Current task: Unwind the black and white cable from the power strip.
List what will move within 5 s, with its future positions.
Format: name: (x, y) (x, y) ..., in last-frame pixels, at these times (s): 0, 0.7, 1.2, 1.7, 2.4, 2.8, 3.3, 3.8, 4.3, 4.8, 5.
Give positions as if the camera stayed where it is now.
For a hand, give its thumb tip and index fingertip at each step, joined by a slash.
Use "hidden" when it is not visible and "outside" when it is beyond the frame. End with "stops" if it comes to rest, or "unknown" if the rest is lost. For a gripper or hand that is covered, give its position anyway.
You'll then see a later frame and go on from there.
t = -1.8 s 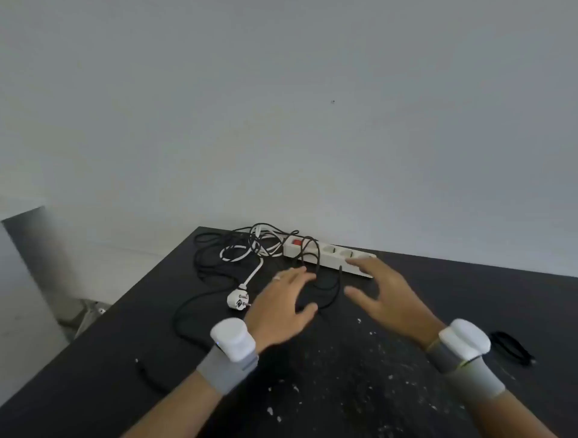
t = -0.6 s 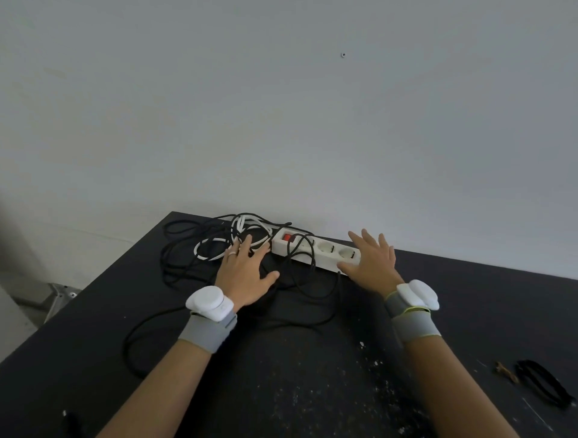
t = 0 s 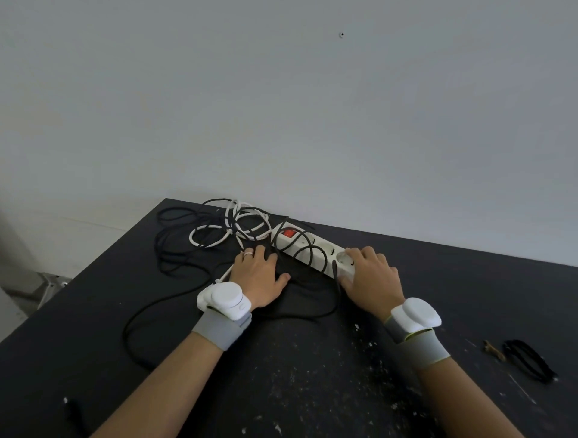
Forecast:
white power strip with cord: (320, 254) (354, 299) (356, 297) (356, 303) (331, 286) (367, 316) (368, 306) stops
long black cable: (208, 248) (219, 255) (226, 255) (227, 255) (219, 253) (232, 255) (218, 240) (222, 241) (217, 221) (212, 218) (218, 220)
left hand: (288, 271)/(273, 254) (292, 292)/(284, 274) (289, 293)/(286, 271) (289, 294)/(285, 259) (294, 273)/(306, 239) (264, 234)/(277, 215) (224, 227)/(239, 213) (279, 231)/(278, 229) (205, 191)/(215, 169) (195, 190)/(209, 169) (206, 198)/(223, 177)
right hand: (338, 270)/(346, 246) (366, 326)/(379, 290) (369, 334)/(379, 289) (357, 332)/(366, 273) (317, 289)/(308, 253) (330, 307)/(323, 263) (318, 264)/(307, 265) (267, 202)/(263, 203) (277, 262)/(279, 227) (244, 246)/(258, 217) (243, 251)/(257, 232)

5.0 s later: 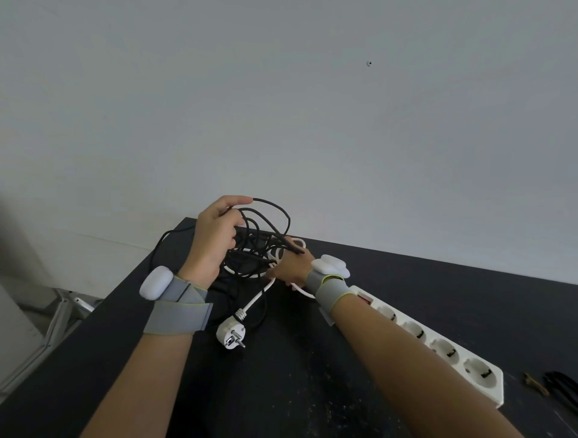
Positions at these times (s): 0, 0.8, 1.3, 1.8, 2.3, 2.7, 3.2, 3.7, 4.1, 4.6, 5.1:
white power strip with cord: (420, 339) (420, 339) (420, 339) (420, 339) (420, 339) (420, 339) (438, 338) (464, 351) (478, 368) (499, 388) (499, 388)
long black cable: (246, 244) (240, 264) (247, 269) (248, 270) (244, 280) (238, 280) (252, 284) (251, 307) (248, 346) stops
left hand: (236, 222)/(254, 202) (262, 264)/(267, 247) (283, 271)/(275, 265) (289, 261)/(289, 252) (291, 275)/(289, 261) (257, 250)/(265, 245) (247, 260)/(263, 258) (276, 283)/(275, 258) (345, 260)/(337, 226) (319, 254)/(337, 242) (349, 264)/(383, 269)
right hand: (267, 273)/(280, 253) (272, 277)/(284, 256) (280, 269)/(292, 255) (289, 266)/(297, 248) (292, 273)/(291, 250) (310, 257)/(314, 235) (365, 211)/(374, 207) (375, 218)/(379, 214) (365, 242)/(363, 233) (388, 317)/(385, 306) (402, 330)/(428, 304)

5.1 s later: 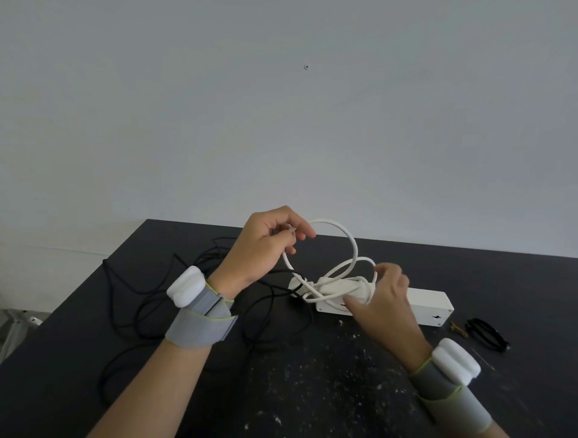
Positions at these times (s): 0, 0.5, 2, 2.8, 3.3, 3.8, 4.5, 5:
white power strip with cord: (388, 302) (388, 302) (388, 302) (388, 302) (388, 302) (404, 319) (408, 330) (392, 325)
long black cable: (199, 294) (199, 294) (209, 292) (205, 297) (215, 301) (240, 304) (258, 329) (258, 329)
left hand: (291, 238)/(315, 237) (290, 227)/(312, 210) (271, 257)/(291, 243) (290, 275)/(298, 220) (306, 236)/(303, 223) (339, 32)/(331, 52) (380, 94)/(371, 110) (337, 298)/(346, 267)
right hand: (346, 295)/(366, 271) (332, 259)/(329, 250) (323, 235)/(318, 240) (299, 262)/(288, 264) (312, 239)/(303, 271) (347, 256)/(325, 277) (361, 187)/(339, 194) (405, 206)/(396, 219)

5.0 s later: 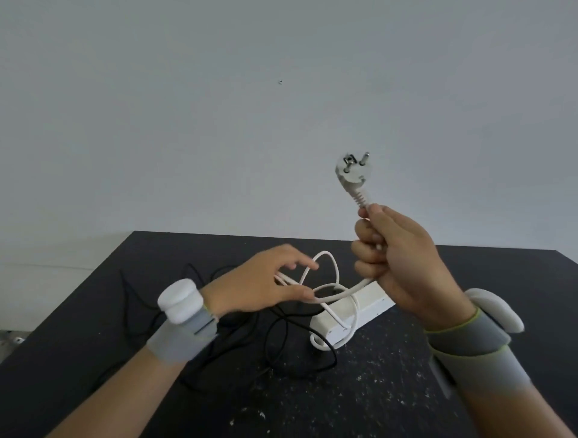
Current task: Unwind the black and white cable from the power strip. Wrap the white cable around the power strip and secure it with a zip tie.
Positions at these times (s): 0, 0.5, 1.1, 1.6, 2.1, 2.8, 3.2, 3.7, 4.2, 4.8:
white power strip with cord: (358, 312) (364, 315) (367, 312) (374, 313) (389, 327) (340, 319) (323, 311) (299, 295) (293, 282) (291, 286)
long black cable: (226, 321) (226, 321) (177, 293) (198, 304) stops
left hand: (313, 294)/(322, 264) (290, 285)/(304, 270) (234, 274)/(243, 274) (357, 291)/(366, 269) (398, 303)/(403, 283) (371, 335)/(335, 282) (349, 341)/(337, 290) (331, 340)/(318, 279) (385, 312)/(378, 289) (385, 391)/(406, 380)
right hand: (369, 205)/(360, 217) (382, 273)/(376, 286) (367, 334)/(383, 328) (384, 350)/(393, 331) (407, 372)/(425, 332) (367, 313)/(368, 317) (366, 295)/(370, 300) (389, 304)/(391, 320) (368, 316)/(363, 306) (359, 333)/(360, 332)

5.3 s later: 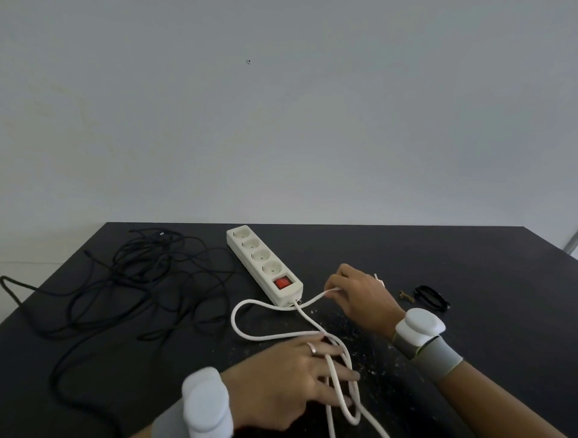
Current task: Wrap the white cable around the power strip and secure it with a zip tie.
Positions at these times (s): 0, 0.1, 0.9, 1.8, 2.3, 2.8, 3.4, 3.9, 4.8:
white power strip with cord: (264, 265) (263, 265) (256, 239) (260, 250) (248, 244) (220, 258) (217, 262) (247, 326) (250, 340)
left hand: (309, 388)/(347, 405) (290, 366)/(316, 395) (301, 258)/(304, 261) (261, 172)/(257, 184) (246, 160)/(243, 171) (177, 186)/(183, 210) (169, 201)/(176, 211) (221, 357)/(207, 324) (221, 235)/(262, 248)
right hand: (325, 288)/(325, 288) (326, 295)/(325, 294) (330, 315)/(321, 309) (304, 231)/(289, 227) (298, 268)/(290, 290) (318, 327)/(332, 342) (355, 303)/(359, 318) (259, 284)/(253, 278) (233, 249)/(225, 239)

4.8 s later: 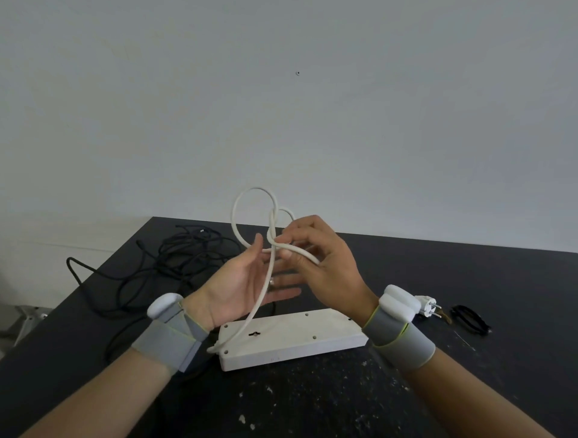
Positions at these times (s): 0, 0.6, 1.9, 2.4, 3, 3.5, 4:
white power strip with cord: (291, 339) (294, 348) (302, 349) (302, 346) (265, 279) (296, 260) (261, 233)
left hand: (268, 236)/(303, 251) (277, 242)/(295, 249) (309, 345)/(289, 277) (327, 363)/(309, 285) (295, 262)/(284, 236) (303, 236)/(302, 230) (248, 191)/(261, 195)
right hand: (280, 250)/(274, 239) (285, 239)/(279, 230) (358, 254)/(358, 261) (310, 290)/(316, 259) (367, 226)/(360, 220) (315, 224)/(303, 225) (288, 259)/(294, 243)

